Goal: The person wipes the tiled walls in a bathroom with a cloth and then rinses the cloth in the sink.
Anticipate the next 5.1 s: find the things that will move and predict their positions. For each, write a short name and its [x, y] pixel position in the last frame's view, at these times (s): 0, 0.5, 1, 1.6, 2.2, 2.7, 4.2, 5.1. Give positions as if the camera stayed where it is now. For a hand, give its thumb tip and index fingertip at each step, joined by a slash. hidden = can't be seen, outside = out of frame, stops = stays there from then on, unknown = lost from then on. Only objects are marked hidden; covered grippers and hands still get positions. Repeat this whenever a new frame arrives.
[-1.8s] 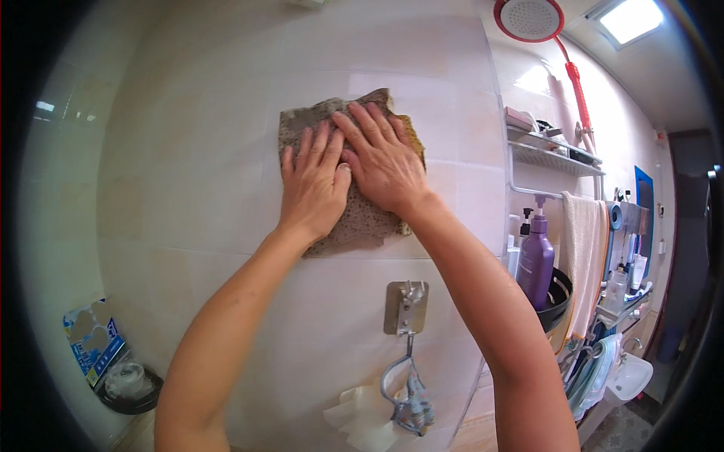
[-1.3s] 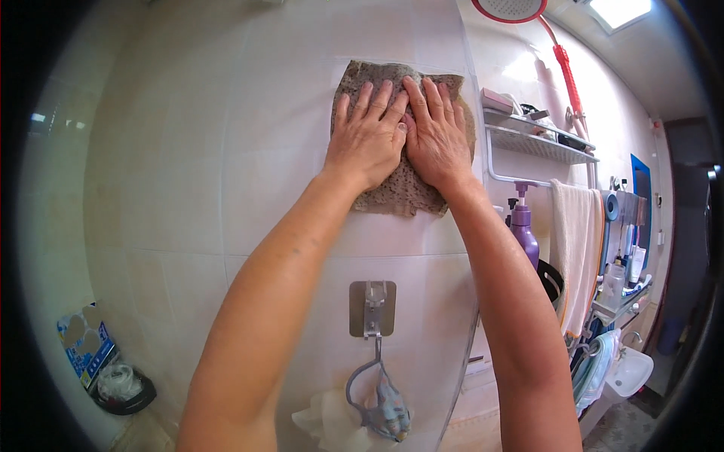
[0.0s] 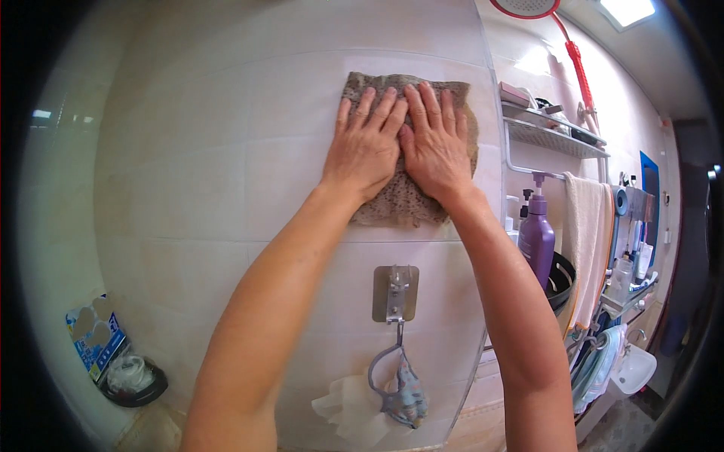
brown cleaning cloth: [405, 151] [328, 185] [270, 272] [256, 300] [270, 393] outside [446, 377] [443, 329]
left hand: [392, 141]/[401, 101] [309, 184]/[307, 141] [257, 277]/[244, 243] [244, 307]/[230, 275] [270, 408]/[258, 388] outside/[356, 444] [443, 405]/[436, 387] [444, 351]/[440, 323]
right hand: [404, 131]/[412, 92] [317, 172]/[310, 130] [260, 271]/[245, 231] [246, 299]/[230, 262] [271, 403]/[258, 381] outside/[362, 439] [437, 393]/[439, 373] [443, 329]/[448, 301]

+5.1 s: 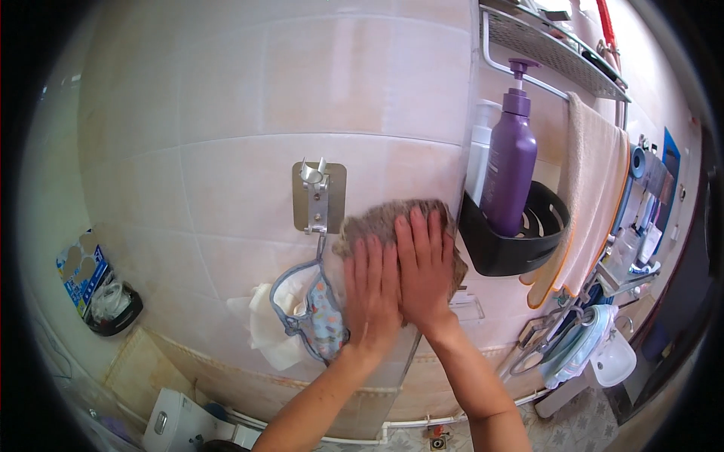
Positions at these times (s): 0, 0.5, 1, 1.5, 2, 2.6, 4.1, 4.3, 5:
brown cleaning cloth: [396, 254] [411, 307] [409, 325] [496, 296] [490, 288] [485, 279] [471, 313] [433, 344] [479, 308]
left hand: [398, 282]/[391, 246] [400, 336]/[396, 310] [403, 344]/[406, 328] [489, 291]/[495, 269] [470, 268]/[472, 241] [526, 283]/[514, 254] [459, 341]/[459, 325] [432, 349]/[424, 333] [481, 331]/[484, 312]
right hand: [396, 255]/[403, 220] [399, 320]/[405, 293] [410, 338]/[406, 317] [492, 276]/[498, 255] [469, 255]/[468, 237] [495, 272]/[497, 254] [467, 327]/[472, 314] [436, 344]/[432, 330] [485, 316]/[490, 299]

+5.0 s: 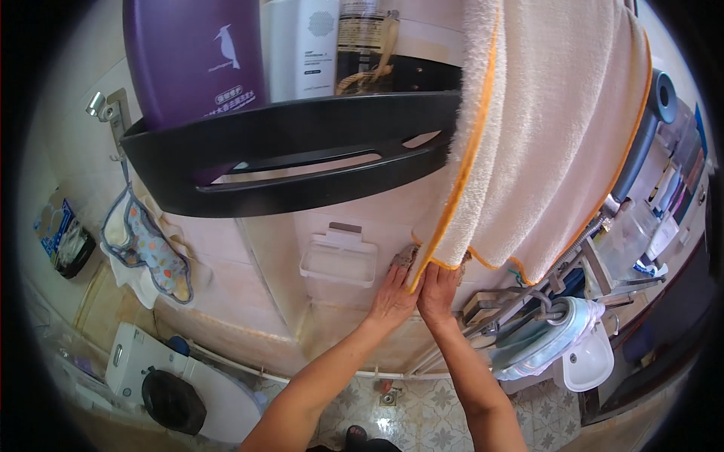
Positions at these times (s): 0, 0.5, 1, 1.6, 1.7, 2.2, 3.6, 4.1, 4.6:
brown cleaning cloth: [412, 260] [347, 295] [396, 302] [423, 298] [424, 301] [417, 310] hidden [418, 265] hidden
left hand: [412, 290]/[418, 267] [347, 305]/[322, 280] [387, 331]/[385, 306] [402, 317]/[414, 307] [402, 320]/[412, 310] [401, 323]/[413, 317] [465, 281]/[473, 271] [444, 269]/[454, 254] [463, 249]/[473, 230]
right hand: [417, 272]/[426, 252] [334, 300]/[322, 281] [396, 318]/[386, 299] [416, 312]/[440, 297] [410, 317]/[437, 301] [402, 324]/[429, 309] [468, 270]/[488, 263] [447, 269]/[474, 254] [467, 243]/[504, 225]

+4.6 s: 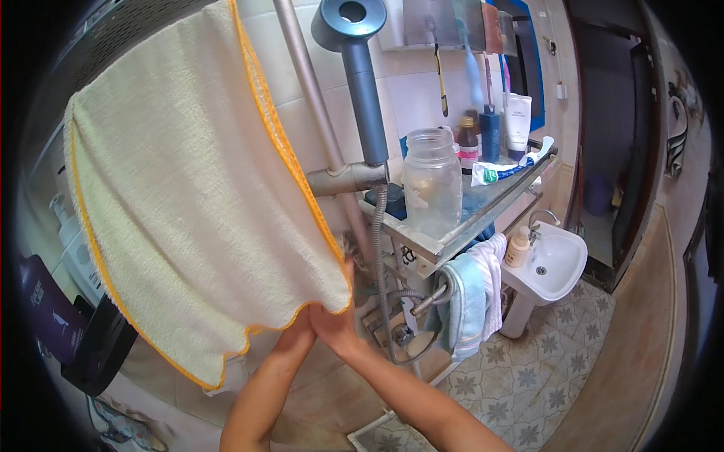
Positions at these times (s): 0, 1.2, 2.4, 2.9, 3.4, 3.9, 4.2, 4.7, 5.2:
brown cleaning cloth: hidden [331, 313] [248, 393] [261, 404] [285, 414] [309, 441] outside outside [322, 451]
steel wool scrubber: hidden hidden [249, 385] [243, 390] [273, 395] [258, 443] outside outside outside
left hand: [325, 293]/[320, 273] [309, 318]/[298, 298] [269, 410]/[258, 391] [278, 420]/[267, 409] [282, 429]/[273, 414] outside/[279, 451] outside outside outside
right hand: [307, 295]/[326, 257] [285, 325]/[280, 307] [261, 399]/[256, 387] [253, 379]/[254, 389] [284, 394]/[281, 390] [304, 449]/[299, 447] outside outside [346, 434]/[335, 447]

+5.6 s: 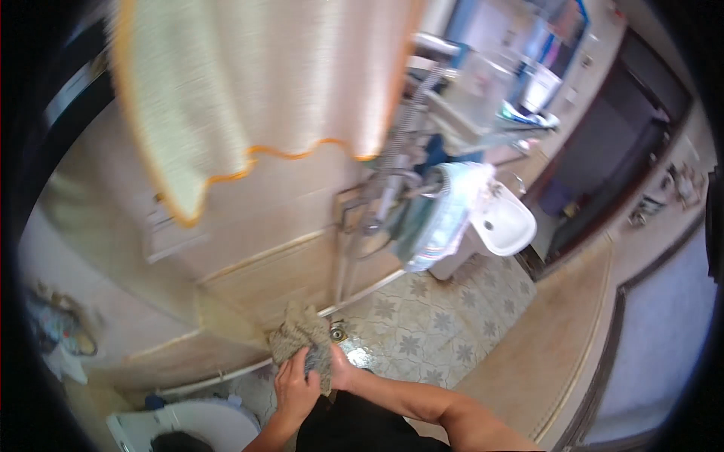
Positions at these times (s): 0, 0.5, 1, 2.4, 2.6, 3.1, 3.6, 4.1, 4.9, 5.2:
brown cleaning cloth: [300, 337] [443, 332] [499, 319] [499, 240] [502, 238] [504, 231] [493, 230] [492, 238] [493, 239] [502, 251]
steel wool scrubber: [318, 359] [472, 299] [491, 270] [493, 246] stops
left hand: [318, 370]/[307, 348] [452, 308]/[449, 301] [473, 275]/[468, 274] [498, 233]/[494, 233] [498, 231]/[494, 230] [504, 226]/[498, 224] [504, 224]/[496, 224] [495, 235]/[493, 235] [500, 233]/[489, 240] [494, 239]/[487, 248]
right hand: [321, 338]/[300, 345] [464, 312]/[447, 306] [517, 316]/[505, 307] [501, 234]/[496, 233] [498, 213]/[496, 215] [491, 203]/[489, 204] [497, 220]/[490, 223] [494, 231]/[488, 234] [493, 238]/[489, 245] [492, 240]/[491, 246]

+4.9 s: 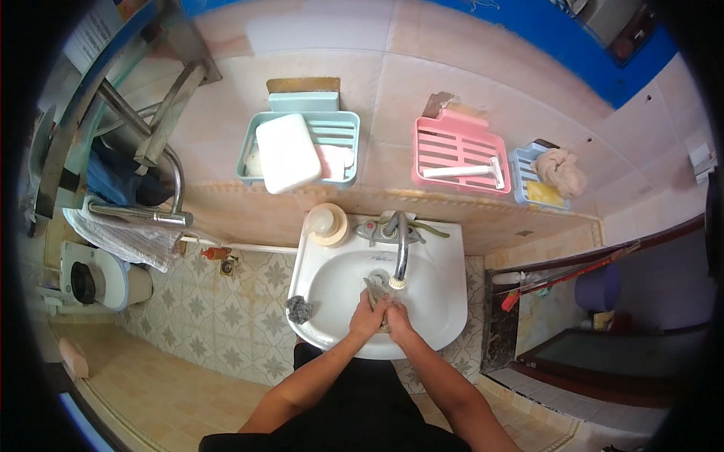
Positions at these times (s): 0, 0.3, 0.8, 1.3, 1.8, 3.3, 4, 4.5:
brown cleaning cloth: [378, 296] [381, 320] [375, 305] [404, 295] [376, 317] [400, 302] [388, 302] [392, 311]
left hand: [383, 299]/[369, 294] [375, 298]/[366, 300] [354, 313]/[344, 296] [378, 306]/[374, 305] [370, 313]/[369, 319] [373, 321]/[377, 308] [359, 323]/[361, 314] [363, 325]/[366, 314]
right hand: [385, 295]/[377, 298] [378, 295]/[377, 302] [403, 303]/[397, 301] [428, 287]/[422, 283] [381, 311]/[385, 307] [424, 290]/[425, 291] [426, 299]/[425, 300] [418, 303]/[417, 300]

